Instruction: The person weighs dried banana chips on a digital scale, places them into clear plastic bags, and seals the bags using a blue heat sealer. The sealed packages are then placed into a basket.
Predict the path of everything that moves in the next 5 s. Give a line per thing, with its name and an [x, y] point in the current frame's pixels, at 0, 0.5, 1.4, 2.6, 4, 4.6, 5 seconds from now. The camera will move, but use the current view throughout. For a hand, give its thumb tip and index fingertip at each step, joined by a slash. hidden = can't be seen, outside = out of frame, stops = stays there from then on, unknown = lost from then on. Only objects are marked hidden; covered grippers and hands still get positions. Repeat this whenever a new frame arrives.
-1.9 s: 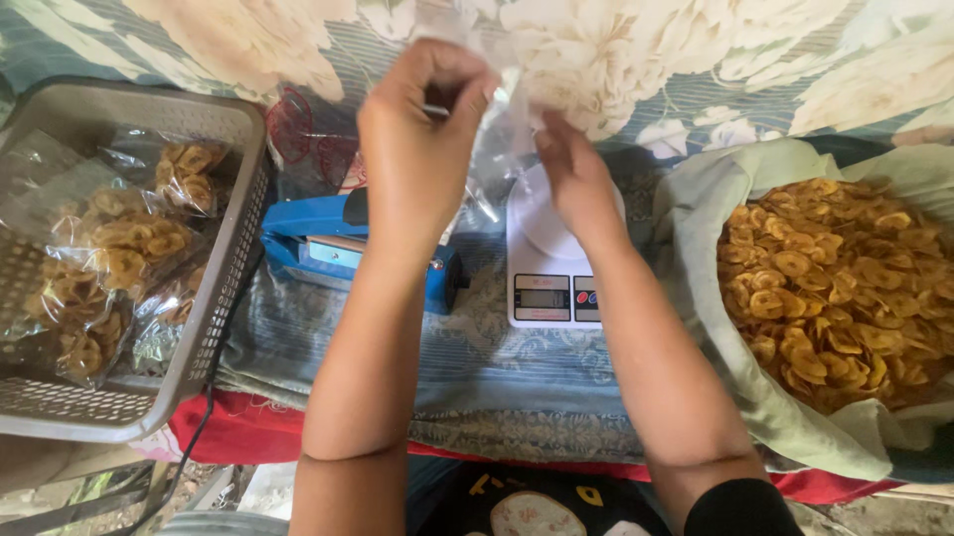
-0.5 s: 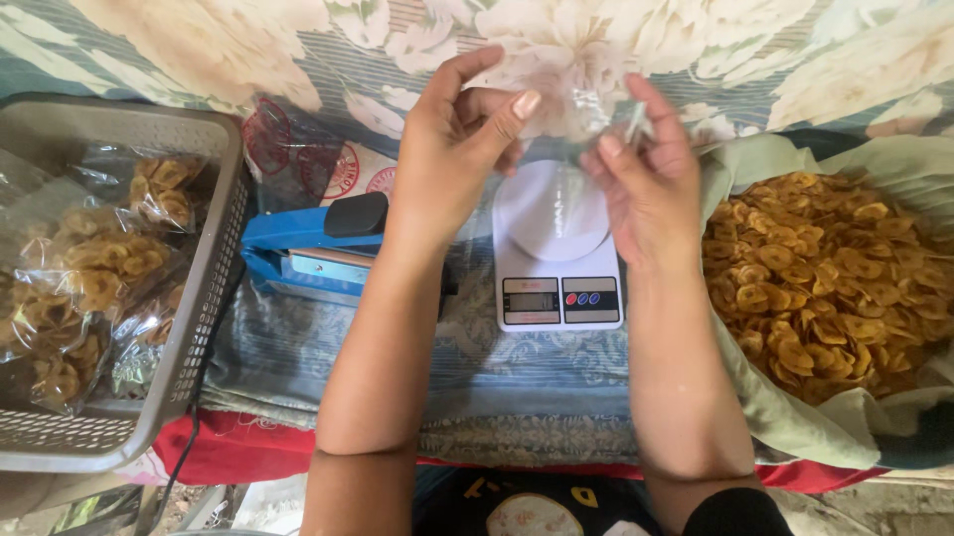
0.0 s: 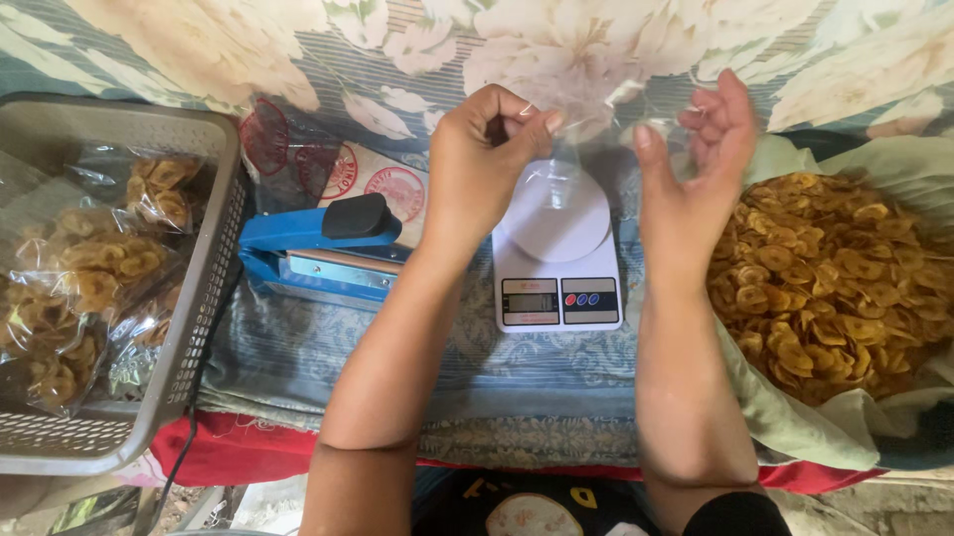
clear plastic bag: [571, 137] [604, 146] [660, 170] [667, 200] [661, 176] [671, 186] [674, 184]
left hand: [556, 115]/[536, 127] [589, 126]/[580, 134] [641, 159]/[654, 139] [641, 198]/[679, 158] [623, 166]/[650, 119] [634, 186]/[664, 142] [636, 185]/[664, 142]
right hand: [634, 132]/[720, 82] [557, 186]/[597, 148] [682, 153]/[677, 151] [743, 204]/[742, 171] [796, 256]/[792, 242] [798, 227]/[795, 220] [815, 248]/[821, 241]

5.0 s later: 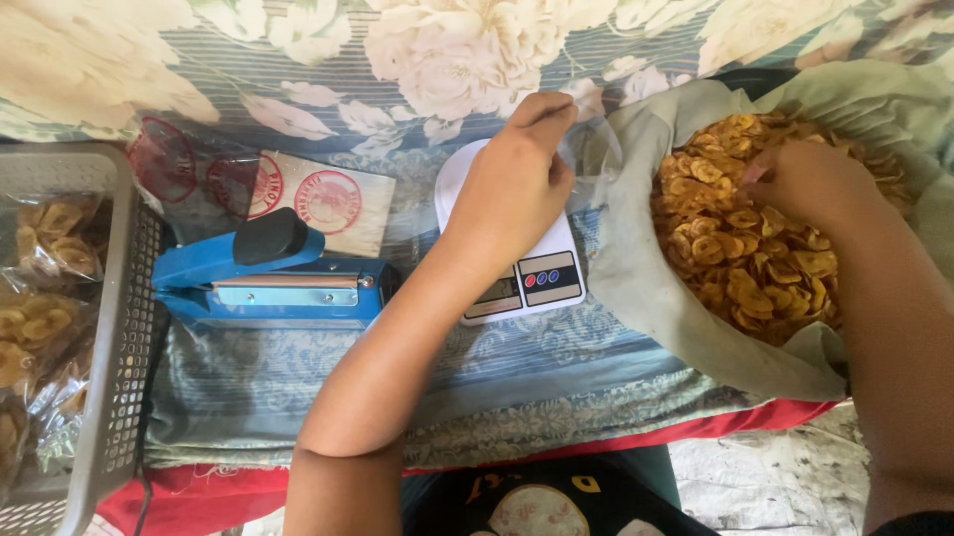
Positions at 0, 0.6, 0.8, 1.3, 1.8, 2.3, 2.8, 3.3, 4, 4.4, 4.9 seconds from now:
dried banana chip: hidden hidden hidden [724, 198] [608, 163] hidden hidden hidden hidden hidden hidden
left hand: [556, 163]/[576, 114] [563, 167]/[580, 114] [531, 150]/[548, 94] [540, 151]/[556, 98] [575, 177]/[591, 121] [557, 158]/[573, 100] [561, 162]/[578, 111] [568, 175]/[583, 122] [548, 159]/[565, 98] [566, 178]/[580, 121] [557, 175]/[571, 121]
right hand: [745, 195]/[750, 187] [617, 141]/[620, 130] [682, 119]/[682, 104] [732, 199]/[733, 194] [643, 144]/[639, 114] [722, 230]/[701, 209] [743, 209]/[725, 186] [708, 183]/[708, 173] [672, 233]/[672, 222] [687, 228]/[687, 222] [646, 147]/[643, 121]

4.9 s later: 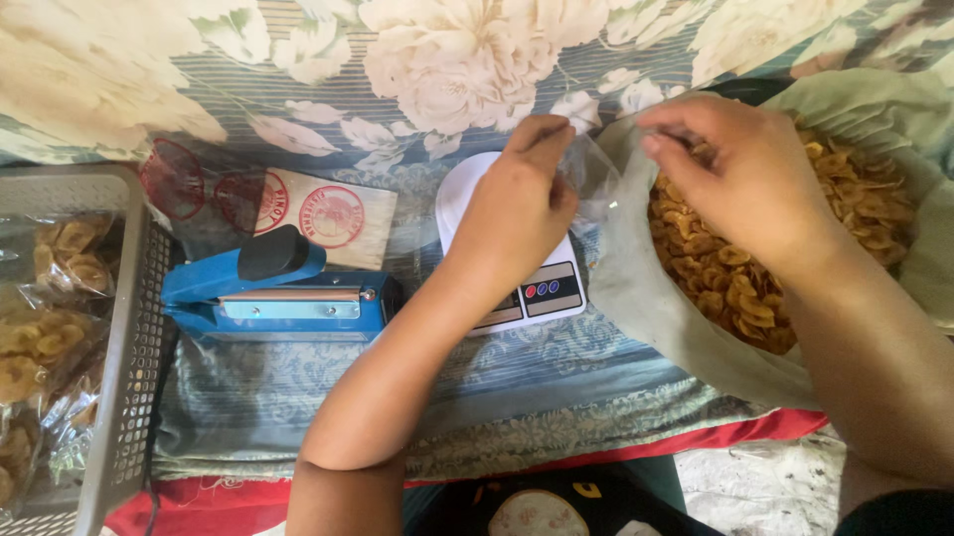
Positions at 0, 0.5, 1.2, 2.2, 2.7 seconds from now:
left hand: [560, 184]/[572, 132] [550, 176]/[564, 116] [552, 178]/[567, 127] [558, 184]/[574, 129] [579, 197]/[593, 145]
right hand: [647, 156]/[644, 130] [709, 230]/[696, 219] [738, 197]/[727, 189] [703, 236]/[700, 226] [639, 158]/[609, 114]

